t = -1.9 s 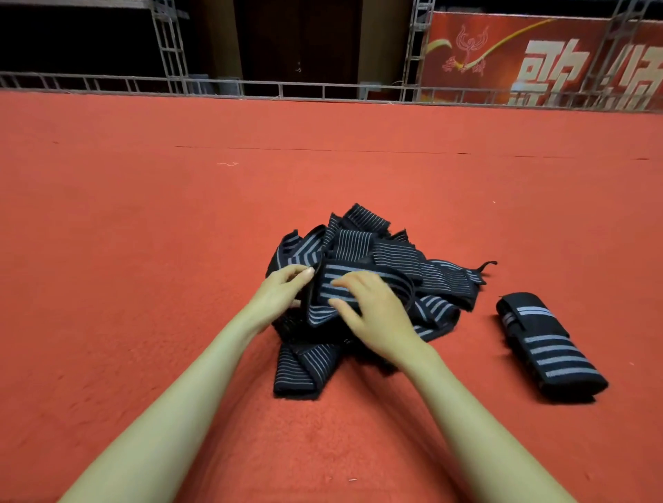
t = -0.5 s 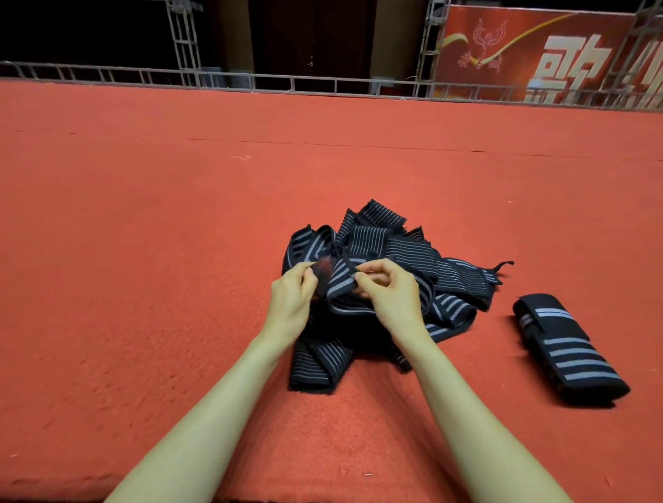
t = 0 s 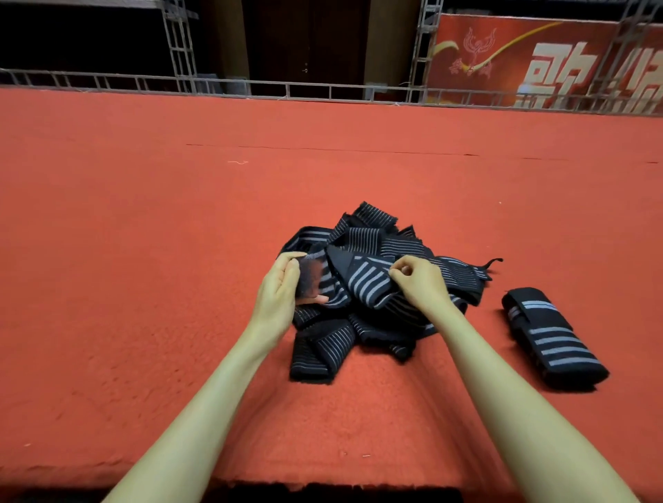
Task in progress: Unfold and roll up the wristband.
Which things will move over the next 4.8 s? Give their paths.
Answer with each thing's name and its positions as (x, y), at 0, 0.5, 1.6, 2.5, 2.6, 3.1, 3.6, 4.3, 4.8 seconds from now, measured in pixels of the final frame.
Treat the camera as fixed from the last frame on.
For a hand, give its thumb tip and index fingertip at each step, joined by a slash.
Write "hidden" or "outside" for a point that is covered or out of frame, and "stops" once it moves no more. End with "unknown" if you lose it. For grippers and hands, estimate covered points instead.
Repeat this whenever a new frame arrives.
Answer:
black wrist wrap with grey stripes: (326, 282) (298, 319) (323, 370) (361, 421) (373, 427) (395, 399) (375, 420) (374, 421) (388, 419)
black wrist wrap with grey stripes: (373, 282) (392, 302) (392, 302) (392, 302) (392, 302) (392, 302) (392, 302) (392, 302) (382, 301)
left hand: (299, 266)/(318, 270) (271, 281)/(279, 299) (288, 328)/(284, 318) (223, 331)/(230, 336) (224, 323)/(228, 342) (239, 389)/(234, 360) (237, 404)/(230, 373) (318, 422)/(310, 397) (342, 319)/(344, 304)
right hand: (390, 271)/(387, 274) (326, 309)/(322, 293) (338, 304)/(334, 300) (437, 281)/(429, 267) (480, 293)/(471, 281) (567, 374)/(563, 358) (513, 411)/(515, 402) (375, 414)/(384, 392) (383, 325)/(390, 298)

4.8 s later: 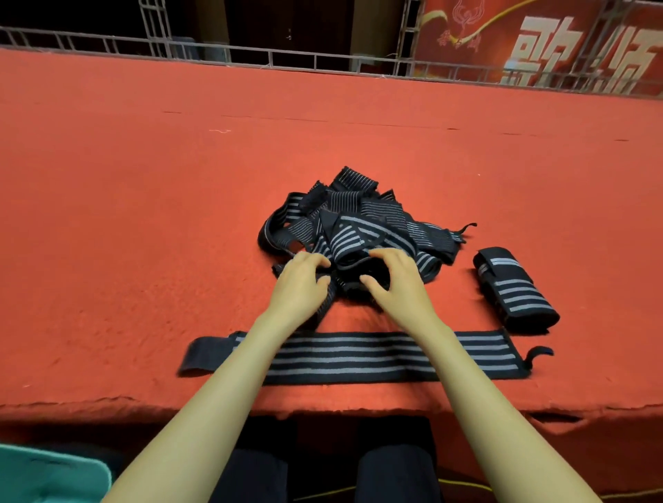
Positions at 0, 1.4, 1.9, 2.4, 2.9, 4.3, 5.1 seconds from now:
black wrist wrap with grey stripes: (360, 249) (394, 259) (387, 269) (384, 283) (389, 279) (398, 299) (390, 299)
left hand: (325, 272)/(327, 259) (383, 231)/(364, 232) (327, 252)/(322, 246) (342, 272)/(345, 267) (320, 270)/(326, 267) (367, 267)/(357, 252) (362, 262)/(362, 257)
right hand: (363, 277)/(369, 253) (410, 268)/(399, 260) (441, 276)/(418, 265) (359, 251)/(354, 247) (388, 206)/(387, 218) (378, 259)/(381, 261) (371, 258)/(382, 253)

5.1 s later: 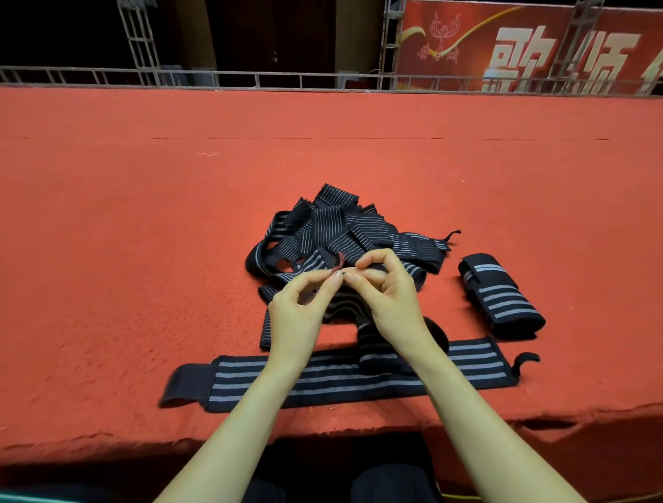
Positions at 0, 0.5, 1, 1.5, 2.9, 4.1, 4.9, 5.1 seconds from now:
black wrist wrap with grey stripes: (363, 316) (361, 307) (355, 295) (341, 303) (340, 356) (356, 369) stops
left hand: (338, 278)/(339, 273) (290, 273)/(296, 278) (265, 277)/(255, 275) (223, 306)/(211, 305) (212, 347)/(192, 332) (223, 372)/(208, 360) (179, 363)/(176, 374) (181, 354)/(177, 347)
right hand: (347, 274)/(357, 269) (354, 271)/(361, 263) (388, 325)/(397, 276) (428, 301)/(437, 282) (393, 341)/(411, 326) (244, 388)/(247, 341) (243, 410)/(253, 354) (251, 401)/(255, 353)

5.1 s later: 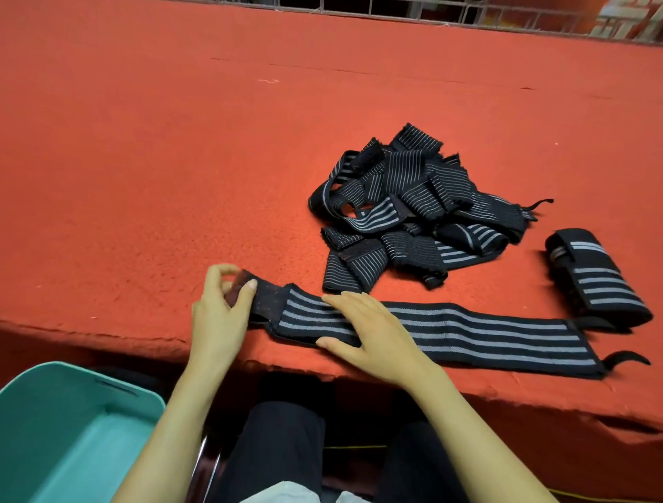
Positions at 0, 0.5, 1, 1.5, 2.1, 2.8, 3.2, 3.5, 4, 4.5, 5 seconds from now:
black wrist wrap with grey stripes: (425, 331) (419, 325) (420, 320) (410, 310) (405, 309) (400, 296) (403, 300) (403, 300) (403, 300) (402, 305) (400, 280)
pile of black pinstriped bands: (414, 207) (414, 207) (414, 207) (414, 207) (414, 207) (414, 207) (422, 201) (417, 199) (422, 192) stops
left hand: (253, 281)/(249, 273) (269, 313)/(262, 269) (267, 312)/(267, 267) (265, 253)/(270, 257) (265, 258)/(257, 255) (278, 264)/(260, 256) (347, 257)/(332, 245) (354, 264)/(340, 255) (344, 228)/(330, 208) (318, 293)/(311, 273) (329, 253)/(310, 252)
right hand: (318, 338)/(322, 293) (433, 342)/(421, 295) (520, 334)/(515, 300) (522, 278)/(540, 277) (504, 316)/(506, 284) (531, 325)/(515, 292) (412, 266)/(401, 239) (390, 266)/(376, 241) (375, 238)/(372, 205) (442, 290)/(454, 274) (439, 259)/(453, 238)

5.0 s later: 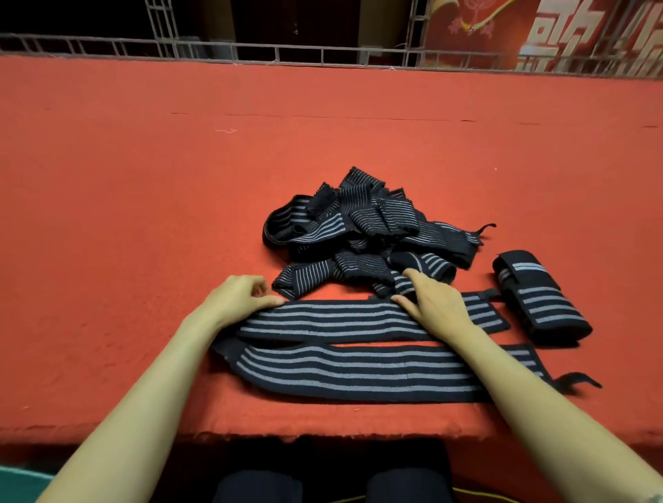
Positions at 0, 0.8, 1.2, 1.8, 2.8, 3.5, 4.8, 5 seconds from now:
black wrist wrap with grey stripes: (293, 226) (293, 226) (293, 226) (289, 219) (286, 228) (266, 278) (342, 296) (353, 306)
left hand: (285, 301)/(266, 302) (251, 295)/(248, 291) (295, 314)/(290, 294) (339, 235)/(333, 217) (277, 233)/(282, 237) (248, 216)/(241, 223) (213, 302)/(210, 283) (231, 309)/(234, 296)
right hand: (395, 293)/(406, 271) (276, 402)/(259, 356) (342, 316)/(352, 286) (378, 241)/(381, 230) (360, 240)/(356, 215) (325, 232)/(331, 202) (414, 288)/(434, 266) (414, 289)/(440, 271)

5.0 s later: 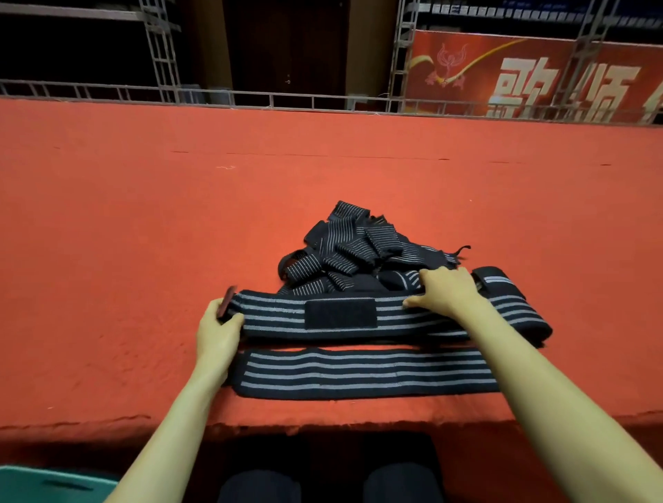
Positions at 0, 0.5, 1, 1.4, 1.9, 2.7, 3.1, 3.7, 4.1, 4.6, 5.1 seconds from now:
black wrist wrap with grey stripes: (347, 314) (342, 327) (342, 319) (376, 313) (359, 359) (372, 367) (370, 366) stops
left hand: (239, 317)/(242, 305) (231, 326)/(223, 320) (226, 302)/(230, 306) (246, 305)/(243, 308) (235, 345)/(232, 343) (246, 350)/(239, 360) (224, 343)/(232, 348) (214, 356)/(206, 368) (215, 354)/(208, 358) (216, 363)/(190, 359) (217, 354)/(211, 365)
right hand: (399, 298)/(421, 283) (393, 316)/(405, 301) (397, 304)/(414, 303) (437, 284)/(461, 270) (416, 346)/(431, 332) (317, 369)/(321, 338) (323, 385)/(322, 352) (311, 392)/(314, 349) (239, 396)/(244, 351) (246, 393)/(245, 364) (245, 393)/(246, 363)

